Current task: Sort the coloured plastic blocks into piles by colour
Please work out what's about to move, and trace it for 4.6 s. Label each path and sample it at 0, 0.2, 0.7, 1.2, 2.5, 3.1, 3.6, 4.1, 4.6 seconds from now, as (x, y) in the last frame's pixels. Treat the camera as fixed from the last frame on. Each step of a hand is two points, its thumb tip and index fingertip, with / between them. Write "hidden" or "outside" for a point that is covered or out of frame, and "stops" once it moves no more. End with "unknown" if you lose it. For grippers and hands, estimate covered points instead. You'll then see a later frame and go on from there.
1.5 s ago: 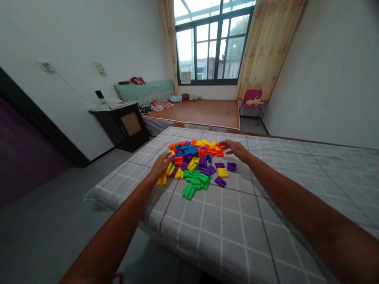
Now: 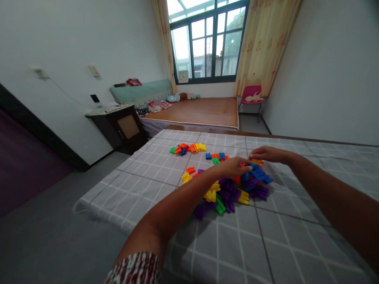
heap of coloured plastic blocks: (228, 183) (223, 184) (218, 183) (224, 182) (242, 183) (246, 179) (248, 181) (244, 180) (244, 179)
left hand: (252, 168)/(253, 164) (211, 141)/(210, 141) (200, 143)/(200, 148) (189, 161)/(193, 158) (219, 245)/(215, 197) (212, 151)/(209, 150) (234, 165)/(234, 161) (222, 194)/(225, 178) (261, 175)/(257, 165)
right hand: (250, 158)/(252, 163) (265, 156)/(261, 156) (270, 163)/(268, 163) (272, 162)/(268, 163) (278, 161)/(271, 163) (274, 162)/(265, 159) (269, 177)/(263, 166) (260, 175)/(260, 164) (263, 165)/(261, 158)

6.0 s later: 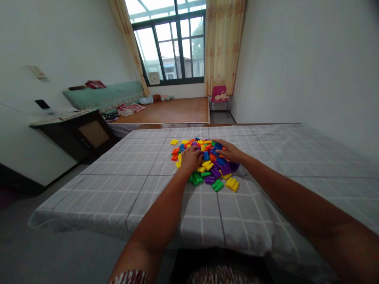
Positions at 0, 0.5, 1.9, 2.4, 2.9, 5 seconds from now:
orange plastic block: hidden hidden (247, 139) (268, 143) (254, 146) (254, 146)
left hand: (202, 155)/(204, 153) (205, 147)/(208, 144) (207, 155)/(212, 154) (221, 164)/(224, 160) (177, 141)/(180, 139) (134, 160)/(128, 159)
right hand: (217, 152)/(210, 142) (231, 155)/(224, 150) (241, 142)/(242, 139) (264, 144)/(265, 141) (261, 138)/(260, 139) (304, 163)/(303, 157)

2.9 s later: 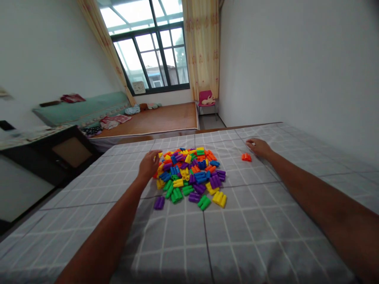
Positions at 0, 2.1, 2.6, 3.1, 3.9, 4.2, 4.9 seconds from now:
left hand: (158, 157)/(162, 153) (111, 184)/(105, 182) (161, 166)/(165, 161) (225, 196)/(228, 191) (224, 200)/(228, 196) (224, 199)/(228, 196) (227, 202)/(227, 200)
right hand: (248, 143)/(247, 144) (292, 164)/(290, 158) unknown

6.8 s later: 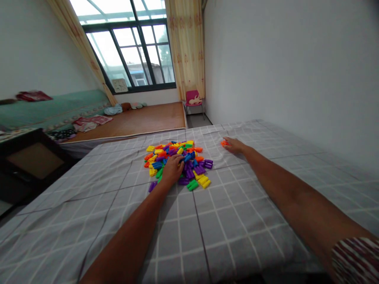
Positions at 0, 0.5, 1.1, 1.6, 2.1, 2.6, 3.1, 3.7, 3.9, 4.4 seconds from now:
orange plastic block: (236, 146) (233, 146) (231, 149) stops
orange plastic block: (198, 150) (198, 150) (198, 150) (198, 149) (212, 152) (223, 137) (224, 147) (232, 148) (235, 148) (235, 148)
left hand: (183, 162)/(186, 158) (183, 163)/(186, 158) (184, 162)/(186, 156) (187, 167)/(191, 162) (188, 168)/(192, 162) (187, 168)/(191, 161) (187, 168)/(191, 161) (177, 163)/(180, 155) (175, 160)/(179, 154) (187, 170)/(190, 170)
right hand: (224, 147)/(223, 139) (228, 151)/(228, 142) (234, 152)/(227, 144) (199, 153)/(195, 149) (214, 149)/(212, 145) (223, 141)/(222, 135) (220, 151)/(218, 145) (212, 150)/(209, 147) (199, 160)/(197, 159) (208, 158)/(209, 158)

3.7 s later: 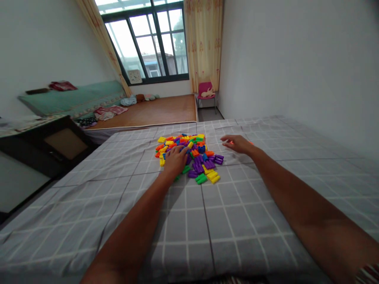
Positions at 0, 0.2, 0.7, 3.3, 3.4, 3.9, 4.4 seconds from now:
purple plastic block: (219, 159) (219, 159) (219, 159) (264, 141) stops
left hand: (187, 156)/(190, 148) (185, 152)/(189, 146) (196, 163)/(199, 163) (199, 166)/(202, 165) (201, 168)/(204, 163) (180, 153)/(182, 147) (181, 157)/(184, 156)
right hand: (223, 145)/(220, 142) (209, 155)/(206, 153) (219, 153)/(220, 153) (263, 139)/(260, 133) (256, 134)/(251, 129) (211, 158)/(205, 156) (201, 166)/(195, 162)

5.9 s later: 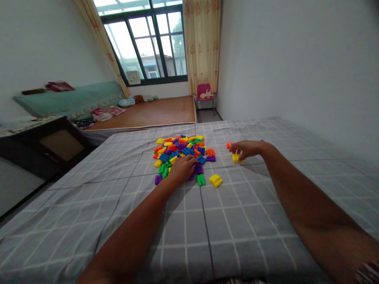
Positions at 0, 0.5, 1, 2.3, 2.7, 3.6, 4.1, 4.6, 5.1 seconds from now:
yellow plastic block: hidden hidden hidden hidden hidden (196, 155) (251, 148) (252, 157) hidden
left hand: (195, 166)/(199, 164) (195, 166)/(199, 164) (187, 160)/(188, 160) (190, 163)/(192, 160) (200, 170)/(201, 170) (196, 156)/(191, 159) (202, 164)/(203, 165) (201, 165)/(202, 166) (166, 155)/(164, 159)
right hand: (239, 160)/(230, 154) (239, 161)/(230, 155) (214, 163)/(214, 162) (239, 156)/(237, 152) (201, 146)/(197, 145) (197, 160)/(193, 152) (253, 153)/(244, 148) (257, 162)/(247, 155) (217, 165)/(214, 166)

